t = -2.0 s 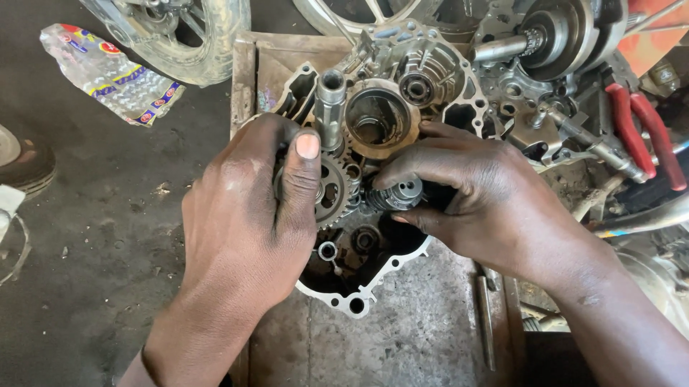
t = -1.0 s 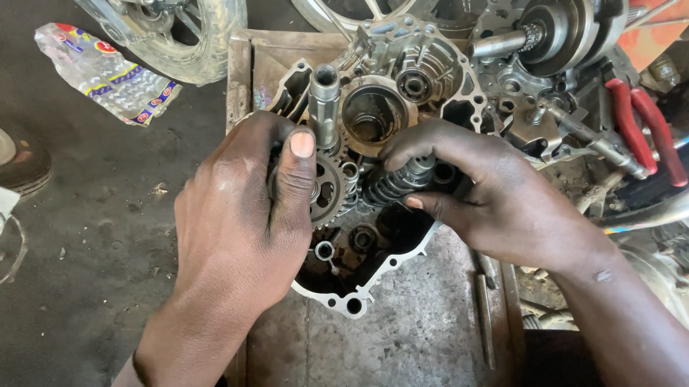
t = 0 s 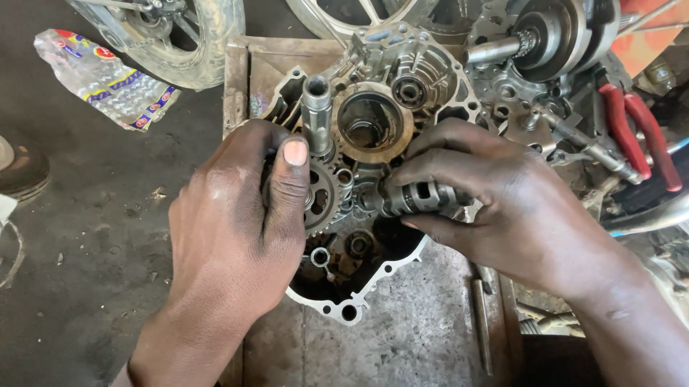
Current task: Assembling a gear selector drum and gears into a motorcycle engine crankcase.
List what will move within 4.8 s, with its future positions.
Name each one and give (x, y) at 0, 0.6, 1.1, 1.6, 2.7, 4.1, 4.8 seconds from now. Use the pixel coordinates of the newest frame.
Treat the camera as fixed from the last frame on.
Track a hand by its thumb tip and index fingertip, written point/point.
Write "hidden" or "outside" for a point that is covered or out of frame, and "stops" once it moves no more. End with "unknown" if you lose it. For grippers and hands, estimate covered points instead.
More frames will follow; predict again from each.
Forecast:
grooved gear selector drum: (418, 197) (389, 189) (390, 186) stops
right hand: (409, 234)/(392, 188) (386, 227)/(372, 179) (373, 223)/(363, 171) (385, 219)/(359, 159) (391, 219)/(373, 147) (392, 220)/(379, 156) (389, 214)/(369, 152)

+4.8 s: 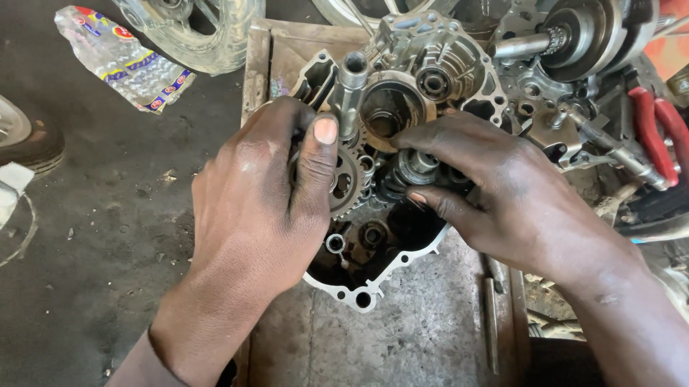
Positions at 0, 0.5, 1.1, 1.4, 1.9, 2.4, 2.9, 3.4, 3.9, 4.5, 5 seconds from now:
grooved gear selector drum: (411, 170) (409, 169) (407, 171) (404, 177) (402, 179) (402, 178) (393, 179) (391, 182) (392, 183) (392, 182) (396, 178)
right hand: (410, 202)/(393, 138) (408, 201)/(384, 140) (409, 207)/(379, 134) (396, 214)/(374, 146) (402, 214)/(380, 147) (386, 227)/(383, 151) (375, 219)/(385, 142) (380, 219)/(377, 133) (380, 216)/(379, 131) (374, 215)/(392, 148) (368, 214)/(384, 135)

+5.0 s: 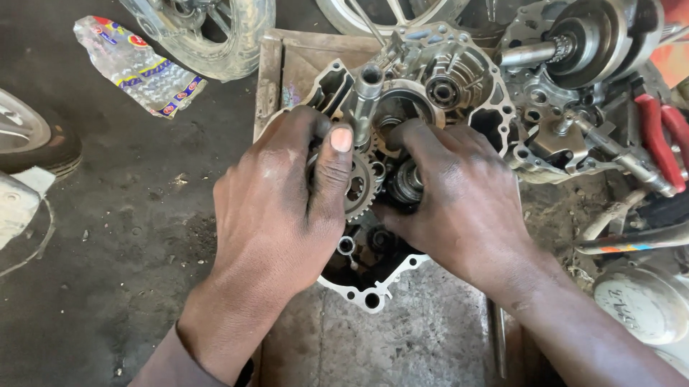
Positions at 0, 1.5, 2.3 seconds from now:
right hand: (378, 217)/(394, 141) (387, 207)/(388, 140) (386, 204)/(382, 162)

